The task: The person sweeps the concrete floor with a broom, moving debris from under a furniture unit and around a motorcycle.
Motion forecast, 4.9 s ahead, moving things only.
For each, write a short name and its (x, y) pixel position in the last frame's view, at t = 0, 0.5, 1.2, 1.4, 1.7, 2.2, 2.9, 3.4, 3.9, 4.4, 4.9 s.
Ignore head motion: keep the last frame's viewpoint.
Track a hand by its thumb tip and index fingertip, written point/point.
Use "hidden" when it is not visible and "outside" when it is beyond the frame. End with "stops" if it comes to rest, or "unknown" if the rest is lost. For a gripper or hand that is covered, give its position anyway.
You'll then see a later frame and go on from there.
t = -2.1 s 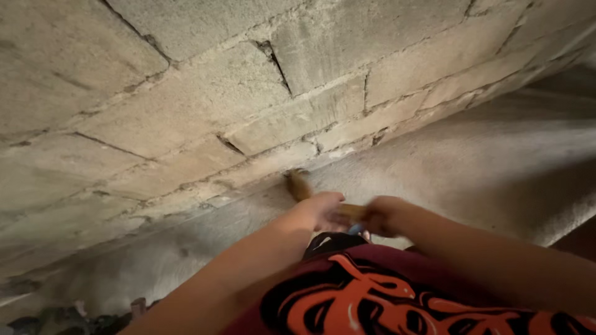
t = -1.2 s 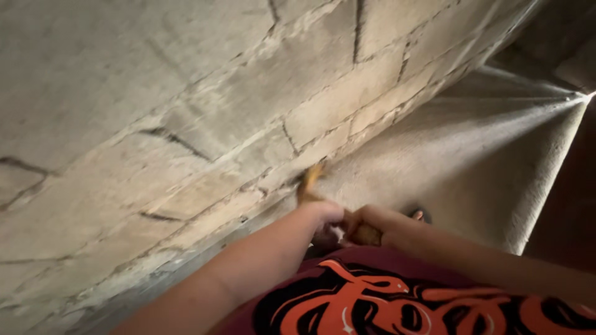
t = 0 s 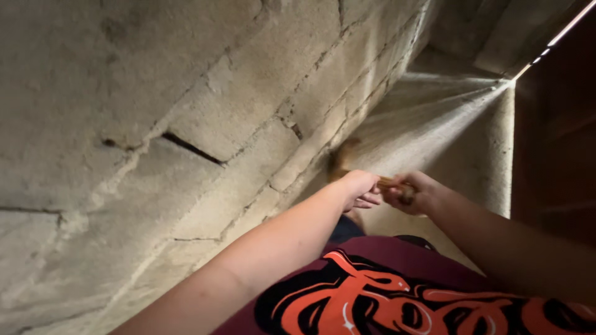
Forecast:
straw hand broom: (348, 166) (450, 109) (477, 116) (428, 84) (435, 81) (434, 29) (466, 3) (534, 53) (502, 88) (510, 86) (520, 105)
left hand: (376, 181)/(378, 187) (391, 138)/(393, 142) (390, 116)/(395, 119) (404, 102)/(406, 113) (430, 86)/(431, 96) (469, 54)/(462, 78) (484, 42)/(473, 68) (491, 45)/(475, 66) (532, 53)/(506, 75) (527, 74)/(509, 84) (524, 70)/(508, 78)
right hand: (393, 182)/(387, 187) (433, 133)/(437, 134) (463, 125)/(468, 128) (431, 112)/(433, 115) (458, 110)/(457, 112) (462, 72)/(458, 70) (483, 44)/(480, 45) (526, 67)/(531, 71) (510, 118)/(511, 115) (497, 113)/(496, 118) (482, 133)/(486, 139)

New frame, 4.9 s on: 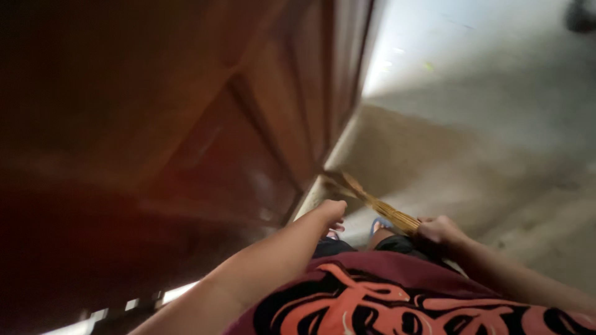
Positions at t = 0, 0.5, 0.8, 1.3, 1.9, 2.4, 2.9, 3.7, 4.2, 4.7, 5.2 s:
straw hand broom: (371, 201) (430, 239) (388, 207) (409, 252) (347, 226) outside (388, 219) (458, 305) (490, 333) outside outside
left hand: (344, 205)/(344, 213) (369, 203)/(367, 211) (367, 203)/(364, 212) (354, 205)/(352, 210) (347, 221)/(344, 224) (354, 232)/(354, 239) (387, 255)/(386, 256) (392, 255)/(389, 251) (447, 270)/(451, 277) (499, 253)/(505, 258) (554, 256)/(550, 263)
right hand: (417, 234)/(414, 226) (425, 262)/(427, 266) (393, 251)/(394, 259) (383, 308)/(391, 304) (349, 274)/(345, 272) outside (388, 299)/(387, 302) outside outside outside outside

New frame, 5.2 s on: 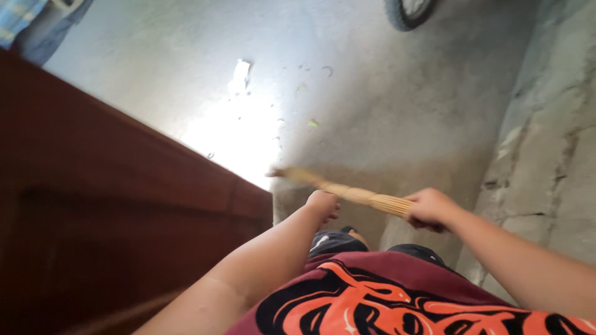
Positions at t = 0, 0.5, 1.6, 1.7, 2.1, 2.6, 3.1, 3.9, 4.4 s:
straw hand broom: (345, 192) (396, 158) (388, 173) (389, 176) (406, 183) (415, 179) (486, 223) (375, 208) (390, 193)
left hand: (333, 200)/(339, 198) (318, 205)/(323, 210) (348, 185)/(354, 185) (342, 182)/(349, 183) (351, 179)/(357, 179) (354, 206)/(357, 206) (337, 232)/(345, 232) (326, 234)/(335, 232) (319, 231)/(324, 226)
right hand: (410, 219)/(398, 210) (426, 188)/(435, 191) (436, 183)/(442, 180) (437, 180)/(444, 182) (441, 179)/(442, 188) (469, 181)/(481, 200) (519, 243)/(504, 247) (421, 252)/(429, 258) (410, 218)/(416, 221)

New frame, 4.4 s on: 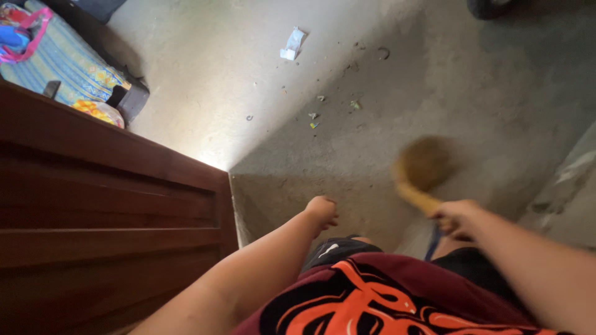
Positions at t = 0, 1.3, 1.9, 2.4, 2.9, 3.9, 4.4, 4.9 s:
straw hand broom: (417, 186) (427, 139) outside (393, 79) (493, 42) (519, 33) (429, 87) outside
left hand: (335, 206)/(341, 203) (429, 147)/(431, 147) (422, 120)/(424, 117) (383, 91)/(388, 89) (382, 86)/(387, 84) (392, 80)/(398, 79) (414, 80)/(415, 78) (502, 45)/(501, 44)
right hand: (431, 216)/(436, 220) (492, 134)/(500, 141) outside (447, 88)/(451, 88) (529, 60)/(532, 59) (547, 59)/(554, 59) (494, 75)/(477, 74) outside

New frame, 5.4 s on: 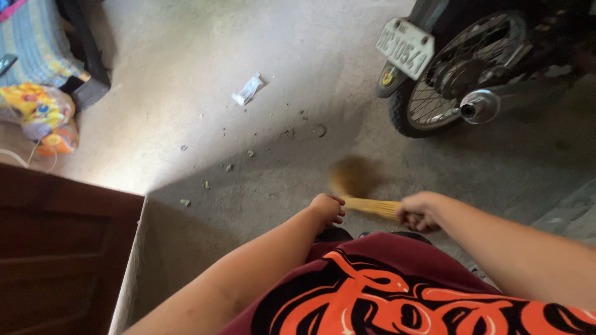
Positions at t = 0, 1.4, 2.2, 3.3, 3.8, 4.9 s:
straw hand broom: (359, 197) (319, 162) (275, 202) (372, 169) (547, 216) (591, 150)
left hand: (337, 209)/(344, 204) (254, 172)/(266, 170) (275, 186)/(287, 184) (363, 186)/(374, 181) (369, 163)/(380, 161) (445, 147)/(453, 149)
right hand: (400, 220)/(402, 221) (351, 205)/(355, 199) (318, 231)/(317, 218) (433, 183)/(435, 189) (553, 231)/(555, 247) outside

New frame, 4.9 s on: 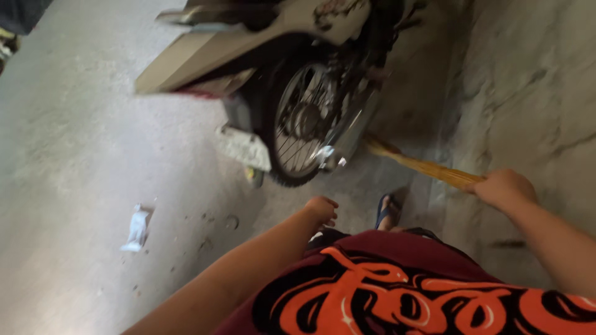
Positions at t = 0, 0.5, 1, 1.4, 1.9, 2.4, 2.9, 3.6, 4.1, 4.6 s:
straw hand broom: (421, 166) (469, 95) (401, 127) (345, 192) (361, 206) (282, 282) (273, 252) (282, 221) (175, 319) (245, 220)
left hand: (332, 213)/(339, 208) (378, 159)/(380, 151) (348, 187)/(345, 177) (328, 231)/(322, 218) (302, 268)/(302, 254) (264, 313)/(261, 298) (276, 275)/(276, 260) (200, 303)/(204, 286) (163, 322)/(172, 306) (168, 319)/(178, 303)
right hand: (463, 192)/(480, 192) (492, 100)/(489, 113) (423, 139)/(427, 134) (371, 193)/(374, 191) (419, 213)/(415, 209) (312, 257)/(321, 252) (322, 234)/(329, 226) (304, 222)/(309, 219) (214, 296)/(222, 289) (264, 224)/(271, 225)

